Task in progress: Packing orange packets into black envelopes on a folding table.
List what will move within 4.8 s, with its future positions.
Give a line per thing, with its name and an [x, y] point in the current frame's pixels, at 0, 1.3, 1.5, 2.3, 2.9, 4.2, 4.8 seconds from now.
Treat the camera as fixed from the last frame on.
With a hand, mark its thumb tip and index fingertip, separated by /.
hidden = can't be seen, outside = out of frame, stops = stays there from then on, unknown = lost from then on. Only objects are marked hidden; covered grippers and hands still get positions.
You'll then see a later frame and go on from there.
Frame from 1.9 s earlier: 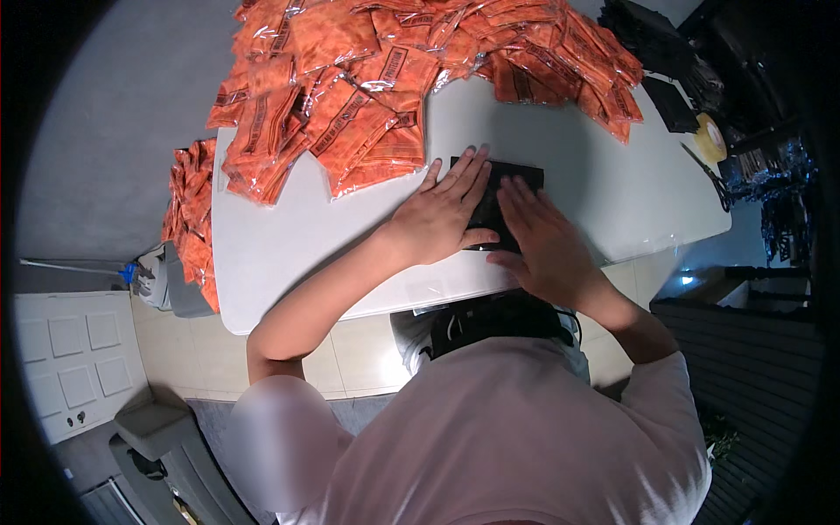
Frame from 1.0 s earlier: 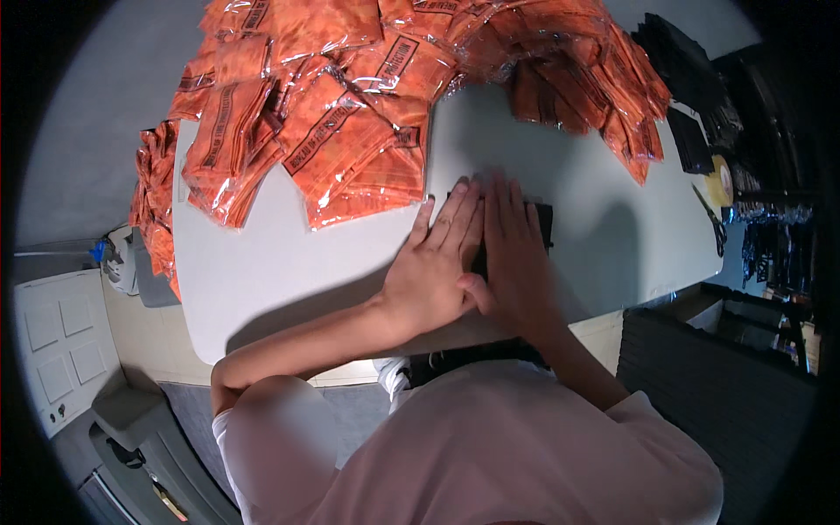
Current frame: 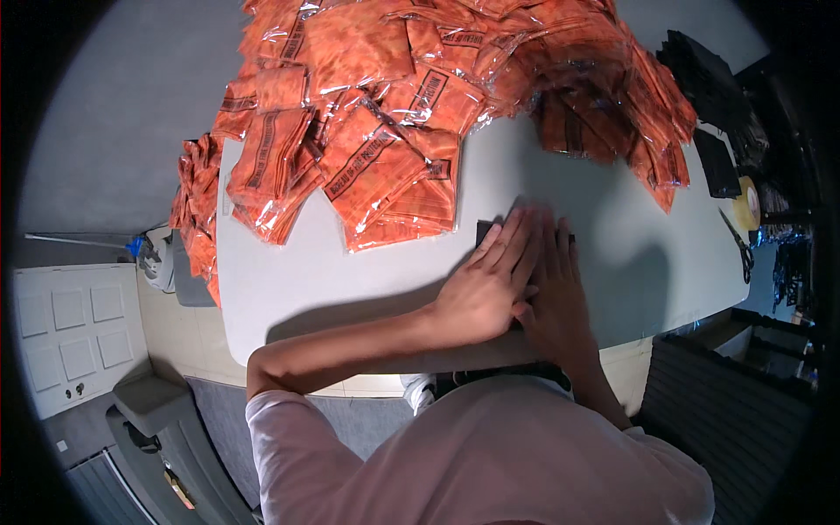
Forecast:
black plastic envelope: [525, 273] [522, 274] [525, 271] [549, 274] [570, 261] [721, 166] [716, 166]
left hand: [527, 297]/[536, 230] [506, 245]/[526, 198] [501, 238]/[523, 208] [504, 241]/[495, 223] [504, 254]/[494, 233] [508, 235]/[509, 224] [513, 250]/[513, 236]
right hand: [496, 311]/[541, 223] [536, 284]/[560, 260] [542, 273]/[564, 249] [539, 259]/[554, 228] [597, 252]/[607, 234] [692, 154]/[715, 129] [691, 135]/[696, 129]

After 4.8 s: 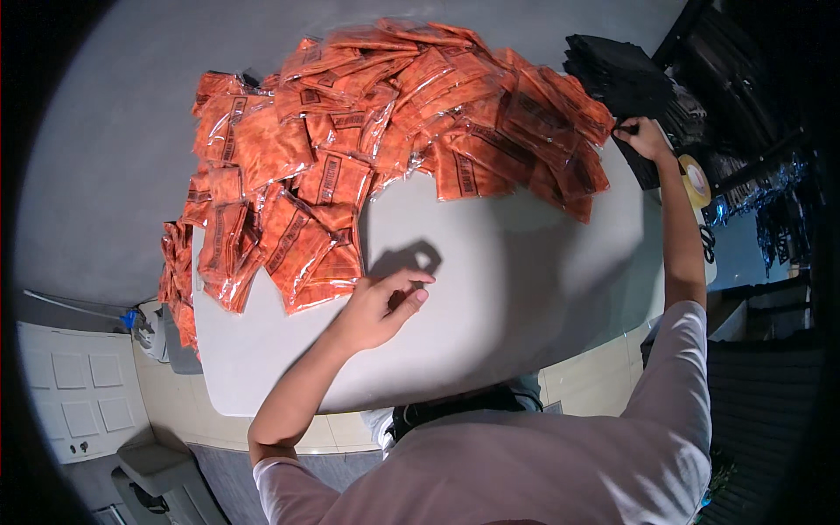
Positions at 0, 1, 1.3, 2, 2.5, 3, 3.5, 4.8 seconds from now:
black plastic envelope: [619, 66] [613, 59] [616, 59] [454, 267] [438, 264] [445, 272] [433, 269] [428, 267]
left hand: [423, 295]/[426, 283] [421, 300]/[427, 290] [425, 299]/[431, 290] [401, 258]/[400, 216] [408, 294]/[401, 266] [441, 281]/[437, 240] [437, 288]/[413, 237] [441, 287]/[409, 231]
right hand: [616, 134]/[623, 127] [619, 67]/[617, 57] [634, 59]/[632, 51] [503, 166]/[508, 176] [411, 210]/[418, 203] [432, 223]/[420, 210] [440, 305]/[426, 236] [445, 310]/[435, 221]

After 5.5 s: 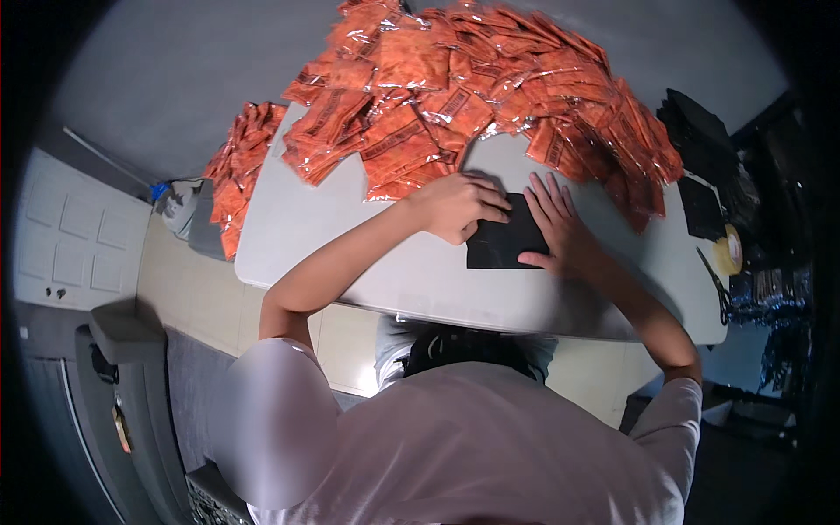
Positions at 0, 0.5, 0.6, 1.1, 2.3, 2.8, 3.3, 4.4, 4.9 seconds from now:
black plastic envelope: [508, 231] [515, 232] [513, 228] [498, 212] [500, 194] [502, 191] [509, 193] [515, 212] [517, 212]
orange packet in clear wrap: [637, 198] [637, 198] [637, 198] [637, 198] [608, 200] [602, 251] [602, 251] [597, 247] [610, 248]
left hand: [471, 223]/[501, 218] [460, 264]/[488, 238] [466, 272]/[489, 246] [506, 270]/[505, 260] [504, 231]/[508, 224] [506, 223]/[506, 218] [520, 227]/[515, 221] [503, 255]/[543, 193] [510, 255]/[547, 192]
right hand: [518, 256]/[529, 191] [517, 259]/[534, 247] [521, 255]/[533, 240] [521, 266]/[523, 256] [636, 180]/[633, 174] [533, 249]/[526, 233] [522, 254]/[520, 236] [594, 260]/[610, 241] [606, 276]/[615, 260]

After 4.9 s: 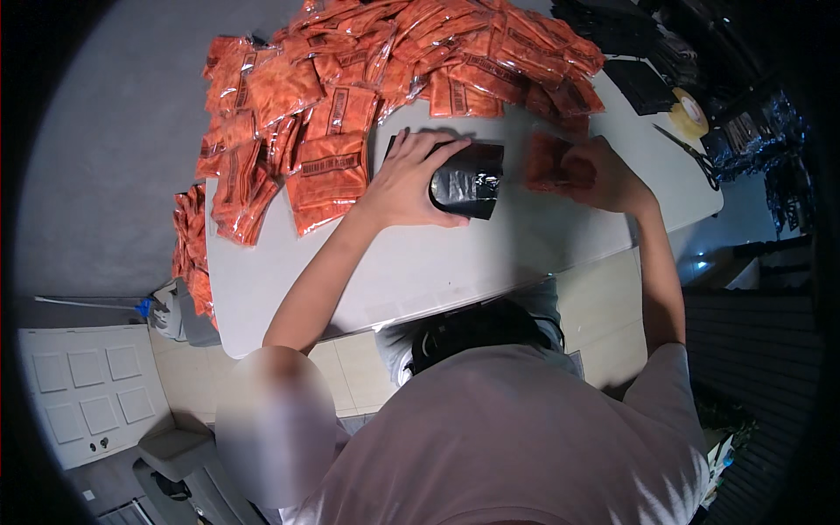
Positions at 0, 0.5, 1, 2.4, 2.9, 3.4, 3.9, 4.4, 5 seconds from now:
black plastic envelope: [446, 176] [444, 171] [445, 172] [429, 171] [429, 172] [429, 171] [429, 171] [437, 163] [432, 170]
orange packet in clear wrap: [558, 167] [557, 161] [569, 161] [507, 168] [501, 166] [510, 168] [515, 167] [524, 170] [519, 166]
left hand: [460, 221]/[466, 142] [462, 208]/[466, 141] [465, 207]/[467, 142] [465, 166]/[472, 161] [467, 152]/[466, 155] [482, 156]/[483, 157] [480, 158]/[483, 159] [472, 163]/[474, 167] [483, 159]/[486, 159]
right hand: [569, 197]/[572, 176] [562, 190]/[564, 168] [563, 178]/[554, 141] [521, 175]/[490, 154] [516, 173]/[490, 159] [506, 170]/[502, 141] [496, 181]/[515, 154] [506, 170]/[537, 164] [496, 165]/[507, 144]

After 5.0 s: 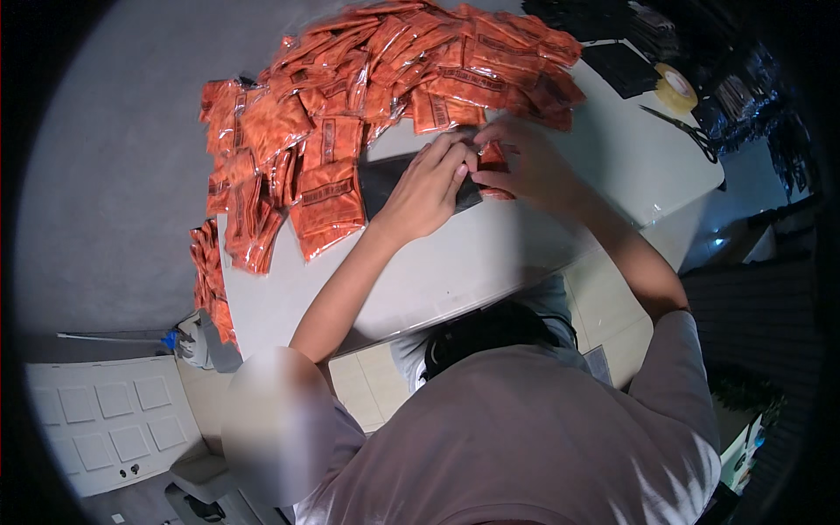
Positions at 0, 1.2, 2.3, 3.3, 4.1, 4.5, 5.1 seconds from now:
black plastic envelope: [417, 186] [418, 193] [425, 195] [419, 199] [447, 219] stops
left hand: [464, 169]/[467, 168] [460, 175]/[466, 169] [468, 183]/[474, 180] [470, 178]/[473, 174] [469, 172]/[473, 153] [458, 175]/[451, 166] [484, 214]/[457, 159]
right hand: [477, 173]/[487, 151] [485, 170]/[486, 157] [489, 160]/[487, 154] [477, 184]/[479, 142] [497, 184]/[494, 178] [490, 181]/[486, 174] [492, 166]/[494, 165]

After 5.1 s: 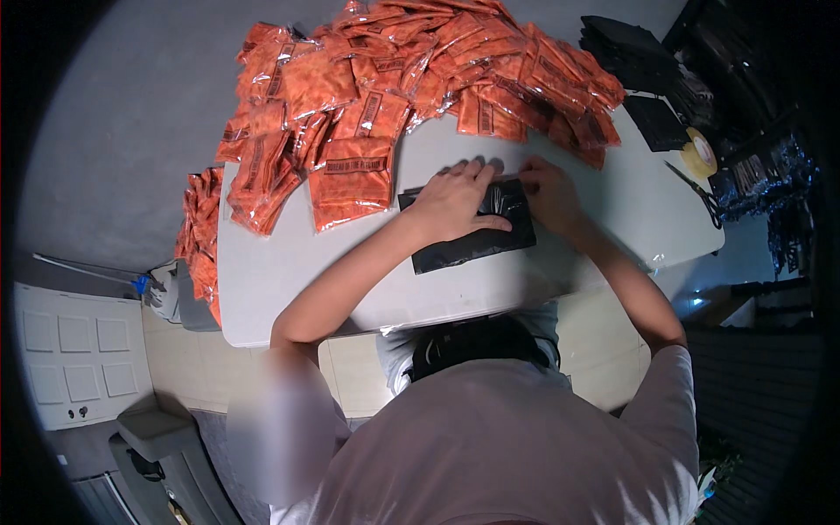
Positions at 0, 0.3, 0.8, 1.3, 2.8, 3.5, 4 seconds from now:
black plastic envelope: [467, 223] [467, 216] [473, 214] [474, 211] [507, 147] [503, 161] [498, 156]
left hand: [508, 227]/[493, 168] [506, 202]/[477, 165] [506, 219]/[496, 160] [510, 196]/[499, 158] [503, 109]/[490, 106] [502, 109]/[488, 105] [503, 116]/[484, 107]
right hand: [521, 183]/[523, 182] [518, 176]/[511, 178] [526, 180]/[521, 178] [522, 183]/[510, 169] [529, 130]/[540, 128] [522, 138]/[526, 138] [524, 143]/[511, 141]

